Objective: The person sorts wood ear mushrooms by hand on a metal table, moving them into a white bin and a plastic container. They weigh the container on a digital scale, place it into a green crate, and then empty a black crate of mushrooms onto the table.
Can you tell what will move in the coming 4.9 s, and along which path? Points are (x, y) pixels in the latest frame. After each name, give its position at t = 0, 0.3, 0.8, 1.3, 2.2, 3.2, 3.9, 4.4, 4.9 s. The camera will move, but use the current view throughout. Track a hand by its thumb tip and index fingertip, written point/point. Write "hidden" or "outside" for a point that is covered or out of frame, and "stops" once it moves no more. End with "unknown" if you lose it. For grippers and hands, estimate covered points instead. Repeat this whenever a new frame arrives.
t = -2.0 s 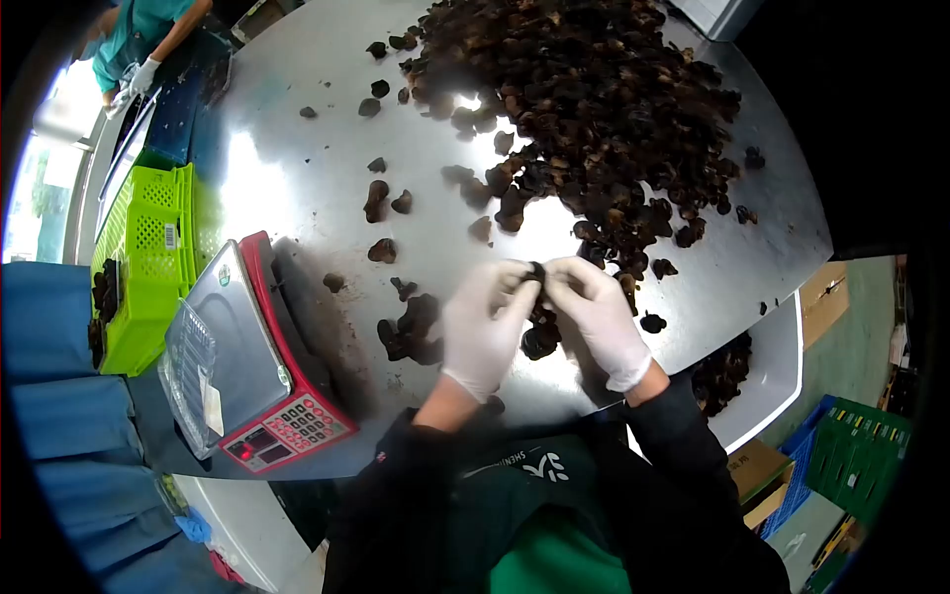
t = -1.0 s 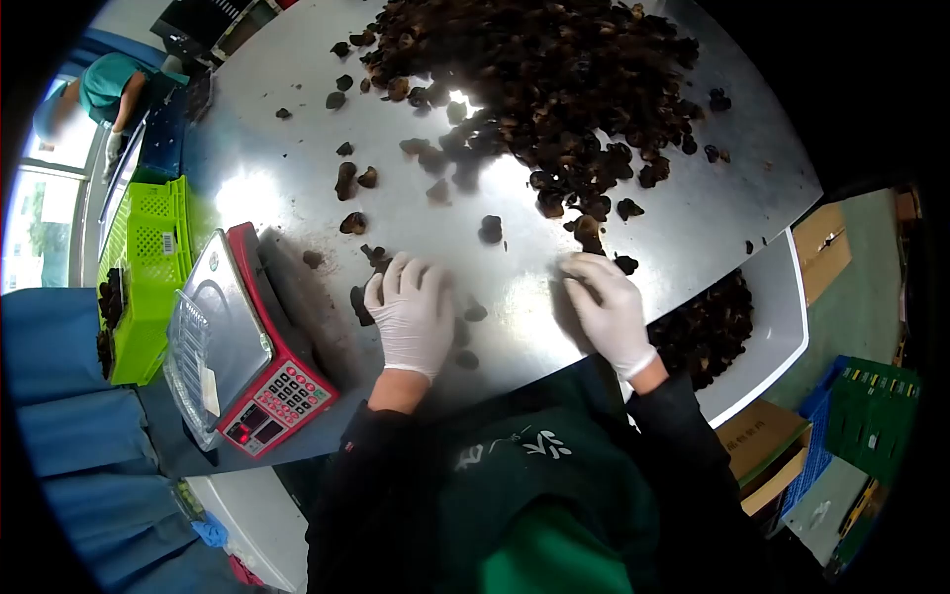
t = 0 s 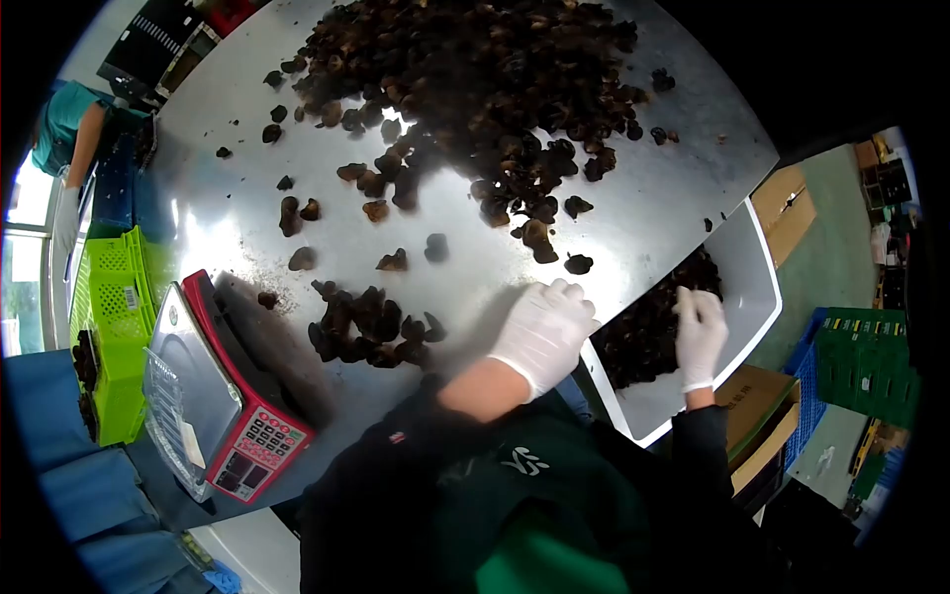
left hand: (574, 330)/(574, 319) (538, 250)/(543, 228) (472, 269)/(473, 246) (489, 273)/(500, 247) (420, 200)/(420, 178) (469, 197)/(470, 186) (503, 238)/(514, 224) (488, 244)/(496, 213) (484, 259)/(487, 243)
right hand: (685, 293)/(684, 302) (668, 306)/(670, 301) (575, 284)/(581, 256) (532, 298)/(524, 269) (582, 286)/(581, 265) (547, 236)/(541, 221) (555, 251)/(549, 231) (538, 251)/(533, 227) (524, 263)/(512, 233)

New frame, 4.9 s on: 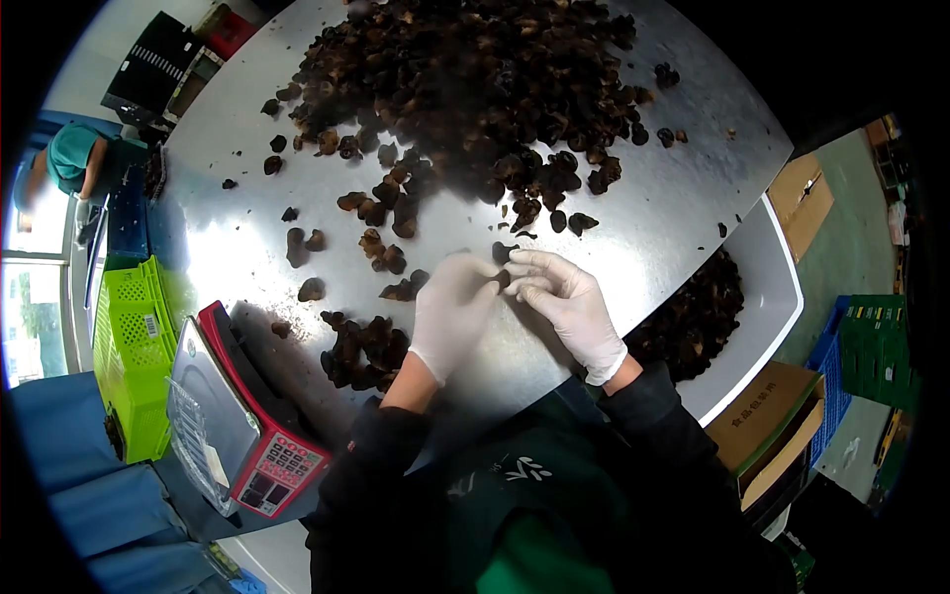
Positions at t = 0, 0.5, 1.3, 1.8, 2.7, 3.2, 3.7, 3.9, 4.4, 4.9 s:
left hand: (485, 287)/(487, 270) (484, 277)/(485, 256) (436, 287)/(438, 266) (481, 319)/(486, 300) (634, 444)/(646, 419) (430, 415)/(384, 389) (436, 455)/(416, 428) (402, 507)/(389, 487) (436, 393)/(388, 356) (372, 258)/(373, 243)
right hand: (524, 291)/(510, 259) (532, 237)/(514, 213) (497, 265)/(497, 263) (694, 334)/(697, 330) (680, 361)/(681, 350) (643, 364)/(646, 352) (629, 361)/(623, 346) (569, 388)/(556, 382) (440, 386)/(432, 343) (431, 221)/(429, 187)

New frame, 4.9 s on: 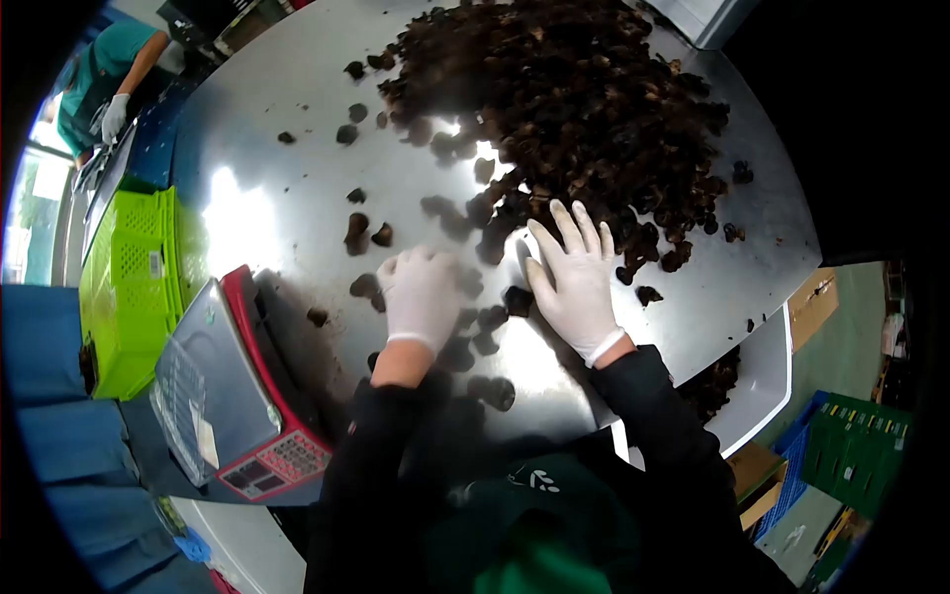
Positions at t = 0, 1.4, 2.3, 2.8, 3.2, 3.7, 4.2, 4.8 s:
left hand: (449, 275)/(454, 260) (511, 226)/(517, 201) (476, 168)/(497, 141) (471, 25)/(456, 18) (474, 179)/(491, 157) (494, 157)/(501, 128) (488, 110)/(485, 81) (488, 249)/(496, 200)
right hand: (532, 262)/(537, 226) (566, 287)/(575, 255) (541, 183)/(543, 143) (526, 10)/outside (519, 170)/(503, 149) (515, 136)/(504, 101) (506, 103)/(509, 77) (505, 260)/(505, 211)

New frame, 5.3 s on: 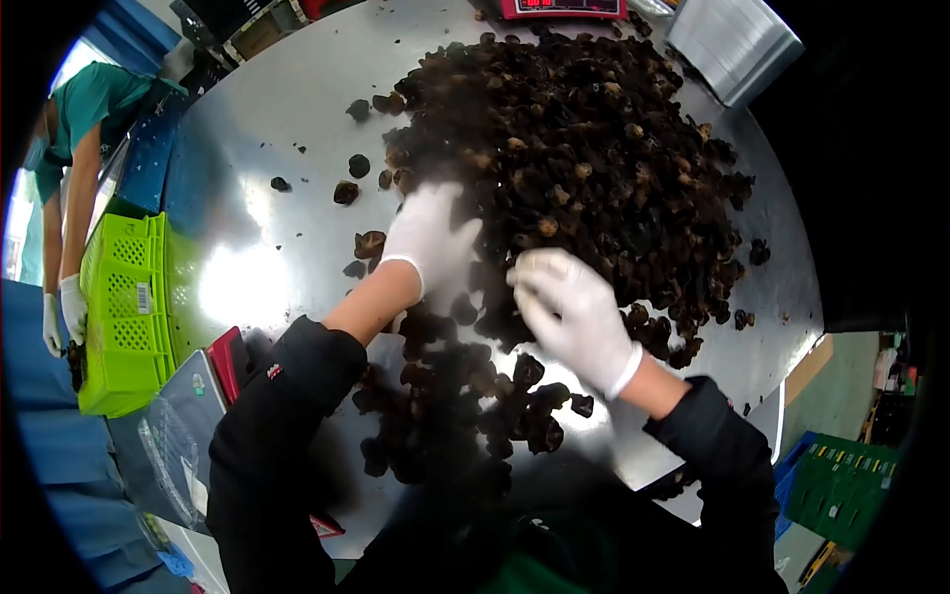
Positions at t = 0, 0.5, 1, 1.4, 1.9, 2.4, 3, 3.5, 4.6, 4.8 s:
handful of dark wood ear mushrooms: hidden hidden hidden hidden hidden hidden (454, 440) (447, 472) (455, 450) (451, 453)
left hand: (464, 222)/(454, 192) (453, 327)/(444, 322) (442, 222)/(447, 200) (523, 213)/(525, 123) (472, 319)/(481, 300) (470, 291)/(495, 236) (426, 348)/(439, 302) (425, 502)/(438, 470) (459, 477)/(424, 419) (454, 463)/(432, 414)
right hand: (523, 293)/(519, 279) (484, 179)/(483, 165) (543, 173)/(518, 175) (567, 198)/(531, 204) (738, 451)/(745, 419) (509, 294)/(515, 251) (487, 382)/(483, 340) (482, 487)/(466, 456) (474, 466)/(455, 401) (459, 465)/(448, 408)

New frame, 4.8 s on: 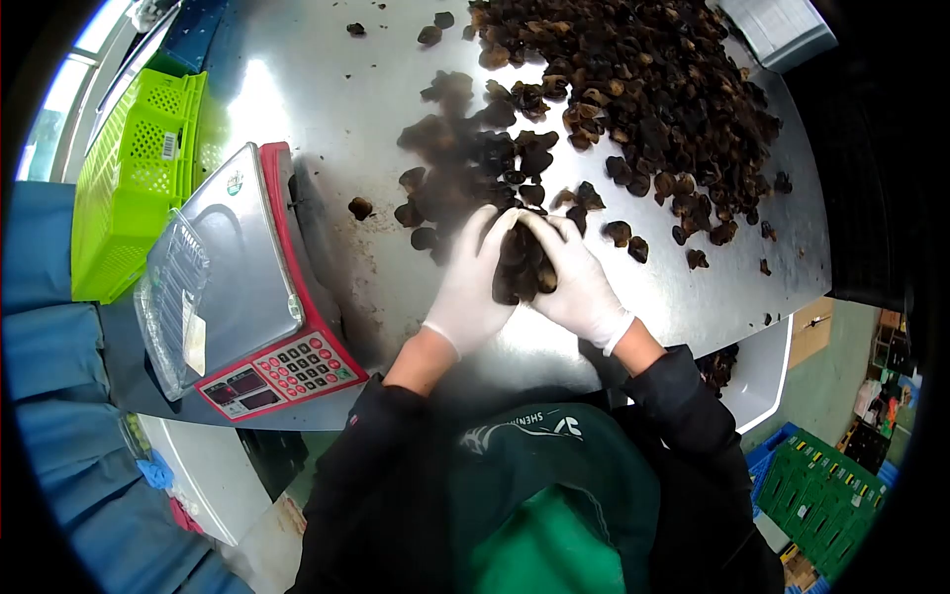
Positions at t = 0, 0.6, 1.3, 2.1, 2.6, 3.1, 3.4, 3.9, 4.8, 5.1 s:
red digital scale with steel pan: (249, 291) (249, 291) (249, 291) (256, 288) (287, 290) (290, 282) stops
clear plastic tray: (178, 279) (178, 279) (178, 279) (178, 279) (178, 279) (178, 279) (178, 279) (178, 279) (260, 261) (259, 270)
handful of dark wood ear mushrooms: (521, 263) (169, 292) (180, 285) (210, 283) (210, 283) (210, 283) (210, 283) (210, 283) (259, 260) (252, 271)
left hand: (516, 286)/(510, 212) (206, 300)/(142, 250) (206, 325)/(157, 268) (170, 366)/(180, 342) (175, 364)/(188, 341) (137, 372)/(133, 351) (161, 251)/(154, 229) (163, 262)/(161, 248) (242, 311)/(211, 258) (245, 352)/(197, 266)
right hand: (522, 285)/(525, 212) (202, 279)/(157, 249) (215, 280)/(182, 230) (332, 273)/(331, 285) (375, 204)/(363, 175) (481, 288)/(474, 275) (501, 266)/(496, 250) (523, 235)/(519, 219) (494, 236)/(478, 200) (475, 216)/(456, 190)

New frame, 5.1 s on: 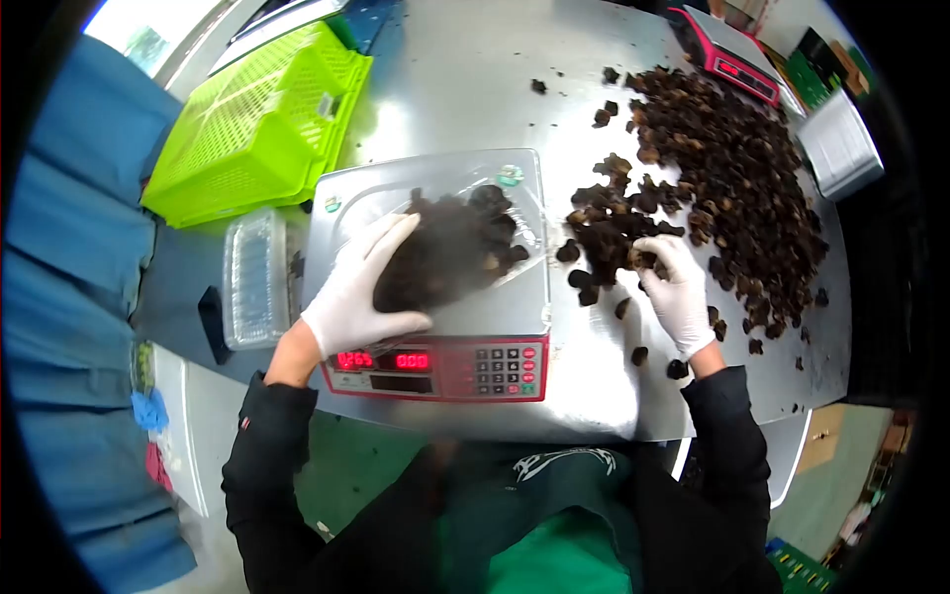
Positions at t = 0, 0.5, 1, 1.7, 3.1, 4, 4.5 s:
clear plastic tray: (451, 252) (450, 244) (439, 250) (440, 251) (209, 103) stops
clear plastic tray: (255, 279) (255, 279) (255, 279) (255, 279) (251, 278) (398, 227) (454, 239)
handful of dark wood ear mushrooms: (448, 249) (450, 244) (439, 248) (437, 243) (207, 99) stops
left hand: (416, 320)/(412, 219) (426, 304)/(414, 209) (228, 280)/(230, 252) (357, 330)/(353, 330) (283, 277)/(273, 282) (374, 296)/(372, 291) (305, 334)/(290, 317)
right hand: (645, 271)/(640, 248) (496, 222)/(468, 190) (637, 270)/(622, 246) (534, 211)/(535, 209) (246, 139)/(254, 130) (650, 407)/(643, 392) (642, 399)/(635, 388)

